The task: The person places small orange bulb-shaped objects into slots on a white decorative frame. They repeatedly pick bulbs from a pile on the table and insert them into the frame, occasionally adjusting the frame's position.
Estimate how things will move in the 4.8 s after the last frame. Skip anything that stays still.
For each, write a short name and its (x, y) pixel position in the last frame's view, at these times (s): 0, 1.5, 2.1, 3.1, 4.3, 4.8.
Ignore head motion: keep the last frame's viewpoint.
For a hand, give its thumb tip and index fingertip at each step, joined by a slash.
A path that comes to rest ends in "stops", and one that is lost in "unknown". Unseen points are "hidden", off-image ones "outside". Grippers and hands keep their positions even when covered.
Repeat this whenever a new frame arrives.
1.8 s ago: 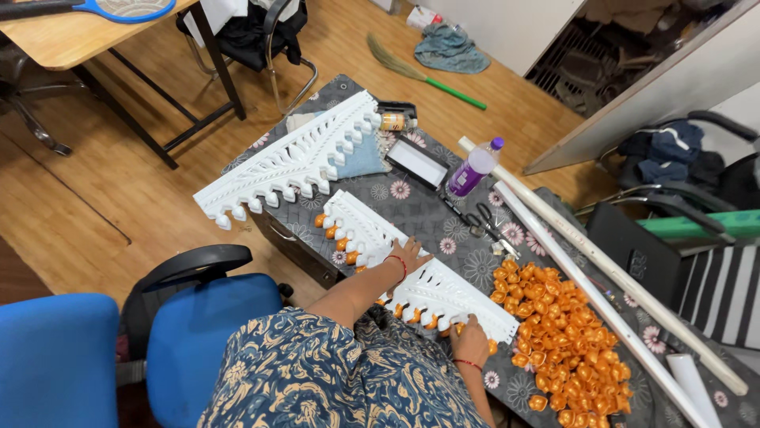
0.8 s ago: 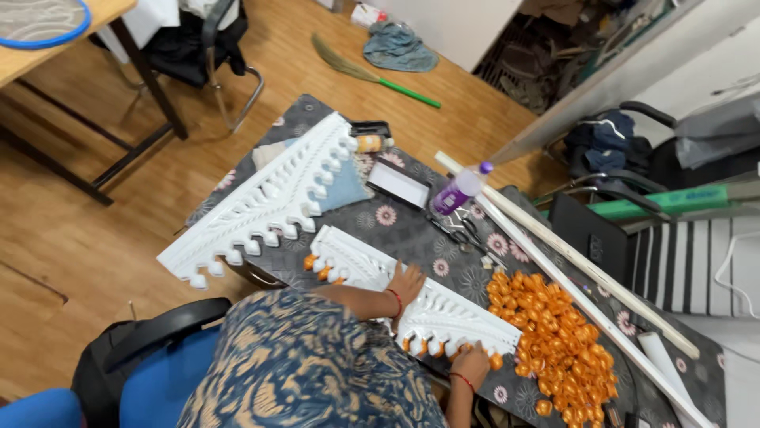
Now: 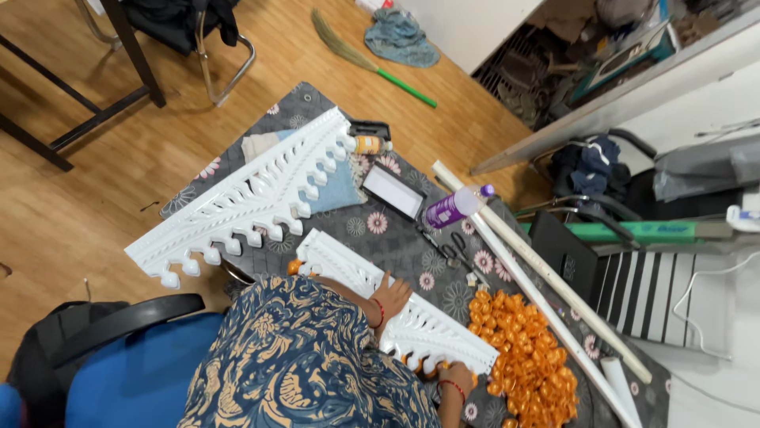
white decorative frame: (394, 309) (393, 311) (389, 319) stops
orange bulb: (443, 366) (450, 406) (444, 415) hidden hidden hidden
orange bulb: hidden (456, 377) (456, 377) (447, 381) (449, 395) (471, 419)
left hand: (412, 297)/(421, 282) (372, 343)/(409, 285) (370, 346)/(406, 288) (357, 356)/(395, 292) stops
right hand: (437, 358)/(452, 361) (462, 385)/(464, 372) (463, 381)/(454, 385) (439, 375)/(455, 380) (445, 388)/(456, 393) (481, 392)/(473, 406)

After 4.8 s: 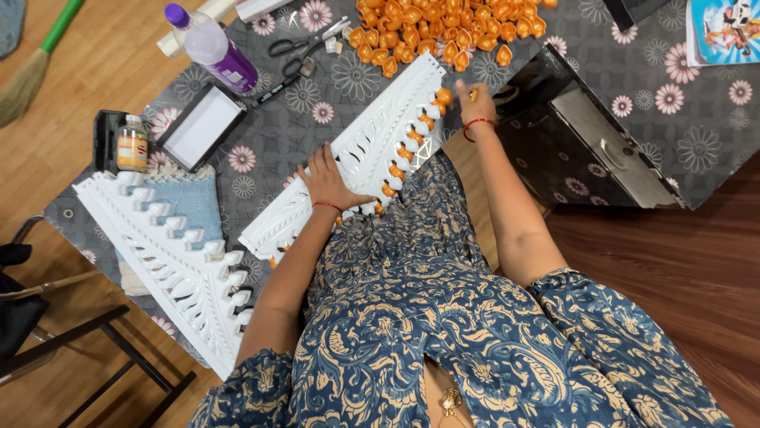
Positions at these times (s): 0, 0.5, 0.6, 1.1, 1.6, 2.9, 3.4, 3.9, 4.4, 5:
white decorative frame: (353, 160) (353, 160) (353, 160) (354, 155) (355, 157) (354, 152) (332, 159) (324, 159) (183, 283) (197, 267)
orange bulb: (474, 94) (459, 95) (458, 94) (449, 103) (458, 103) hidden hidden hidden hidden hidden
left hand: (375, 200)/(323, 144) (376, 201)/(324, 144) (376, 200)/(324, 143) (378, 201)/(322, 144) (378, 201)/(323, 144) (379, 192)/(327, 134) (368, 187)/(305, 131) (342, 219)/(290, 161) (237, 316)/(188, 297) (232, 254)/(162, 300)
right hand: (453, 71)/(465, 83) (435, 98)/(452, 86) (436, 99)/(452, 87) (440, 101)/(447, 82) (433, 94)/(452, 85) unknown

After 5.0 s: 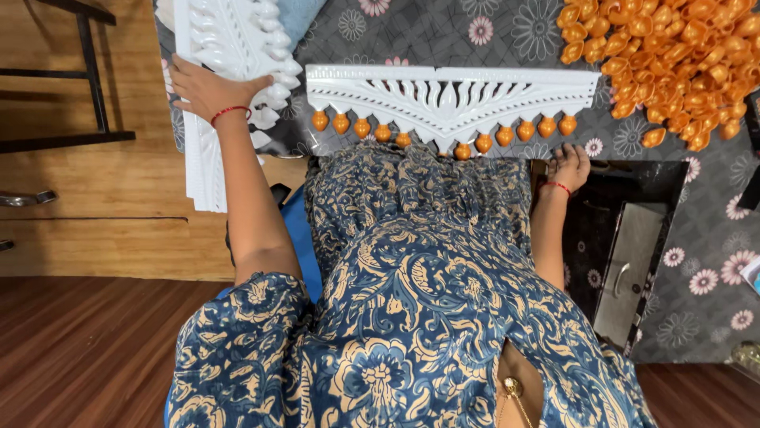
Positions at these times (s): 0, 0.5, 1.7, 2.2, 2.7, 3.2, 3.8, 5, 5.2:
orange bulb: (568, 125) (568, 125) (567, 127) (568, 122) (580, 129) (577, 136) (588, 139) hidden hidden
left hand: (268, 77)/(169, 56) (271, 92)/(174, 66) (327, 82)/(312, 33) (388, 133)/(399, 62) (400, 133)/(411, 64) (399, 132)/(410, 64) (397, 131)/(410, 62) stops
right hand: (575, 144)/(583, 139) (573, 143)/(581, 138) (558, 124)/(578, 120) (562, 119)/(576, 110) (561, 123)/(585, 119) (563, 137)/(578, 128) (564, 123)/(594, 123) (532, 126)/(551, 125) (536, 122)/(554, 122)

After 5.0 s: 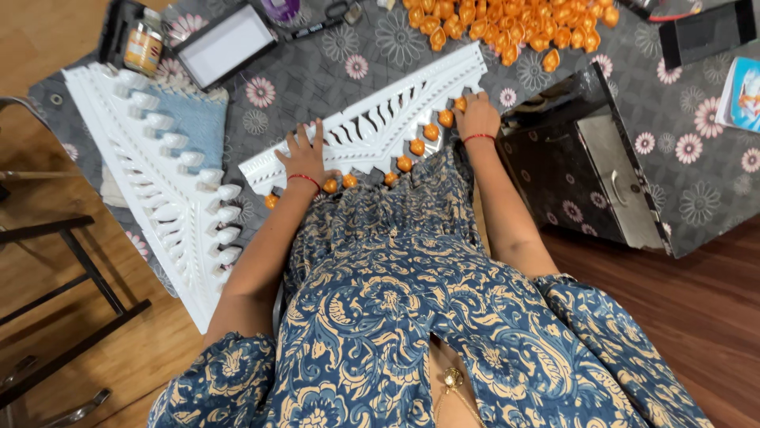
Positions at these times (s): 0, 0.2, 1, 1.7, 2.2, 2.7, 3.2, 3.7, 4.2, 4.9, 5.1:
white decorative frame: (373, 128) (373, 124) (374, 125) (372, 126) (373, 129) (378, 121) (378, 112) (381, 103) stops
orange bulb: (460, 105) (459, 102) (463, 105) (490, 99) hidden hidden hidden hidden hidden hidden hidden
orange bulb: (445, 119) (445, 119) (445, 119) (445, 119) (445, 119) (445, 119) (428, 115) (445, 97) (446, 96) (459, 112) (463, 117)
left hand: (340, 175)/(317, 118) (340, 173)/(316, 117) (341, 173)/(314, 119) (340, 173)/(311, 118) (343, 174)/(314, 117) (348, 165)/(317, 108) (350, 151)/(320, 98) (353, 149)/(323, 93) stops
right hand: (450, 107)/(465, 97) (451, 103)/(466, 94) (452, 107)/(463, 95) (511, 62)/(496, 67) (490, 29)/(501, 14) (444, 101)/(458, 87) (443, 89)/(454, 80) (442, 87)/(456, 69) (444, 88)/(454, 70) (444, 104)/(446, 93) (454, 95)/(457, 86)

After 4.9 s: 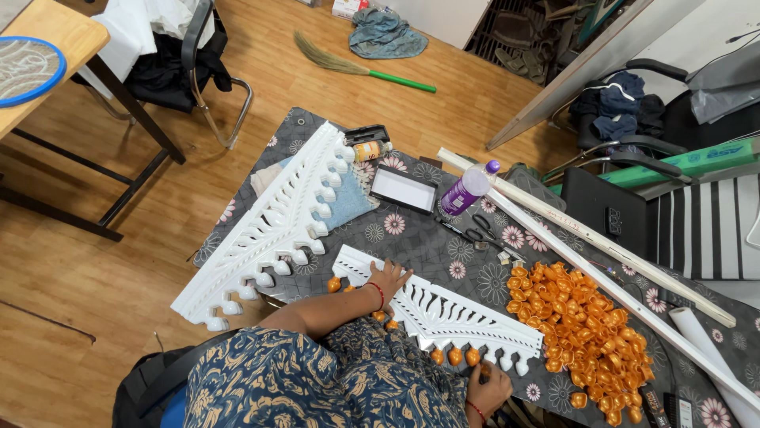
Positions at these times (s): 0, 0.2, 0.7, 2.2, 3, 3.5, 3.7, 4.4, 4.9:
orange bulb: (473, 355) (473, 355) (472, 357) (474, 356) (474, 360) (476, 362) (475, 363) (469, 367) (473, 371)
right hand: (479, 361)/(487, 356) (491, 363)/(498, 360) (465, 350)/(481, 351) (468, 357)/(485, 357) (470, 355)/(485, 358) (470, 362)/(487, 363) (470, 363)/(488, 363) (467, 368)/(476, 364) (465, 366)/(471, 371)

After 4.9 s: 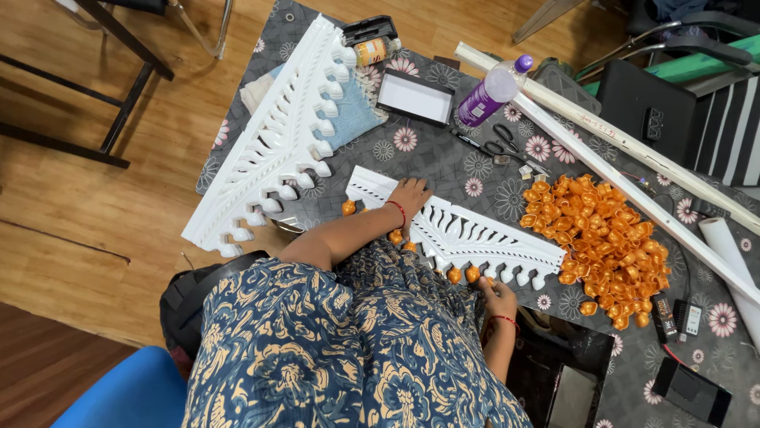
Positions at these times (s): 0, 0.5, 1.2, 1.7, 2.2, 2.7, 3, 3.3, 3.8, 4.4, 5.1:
orange bulb: (348, 207) (348, 207) (348, 207) (347, 208) (345, 209) (344, 210) (345, 211) (350, 217) (343, 216) (455, 232) hidden
left hand: (405, 239)/(429, 189) (396, 245)/(423, 196) (398, 247)/(430, 193) (348, 202)/(338, 192) (349, 205)/(330, 200) (346, 213)/(326, 200) (343, 211)/(328, 201) (344, 218)/(336, 206) (346, 200)/(333, 203) (442, 221)/(434, 217) (366, 223)/(356, 210)
right hand: (480, 276)/(485, 280) (511, 269)/(505, 267) (524, 256)/(553, 249) (467, 265)/(491, 246) (468, 263)/(495, 244) (449, 281)/(489, 244) (447, 281)/(485, 243) (448, 280)/(487, 241) (449, 279)/(488, 240) (483, 231)/(481, 226) (482, 267)/(481, 253)

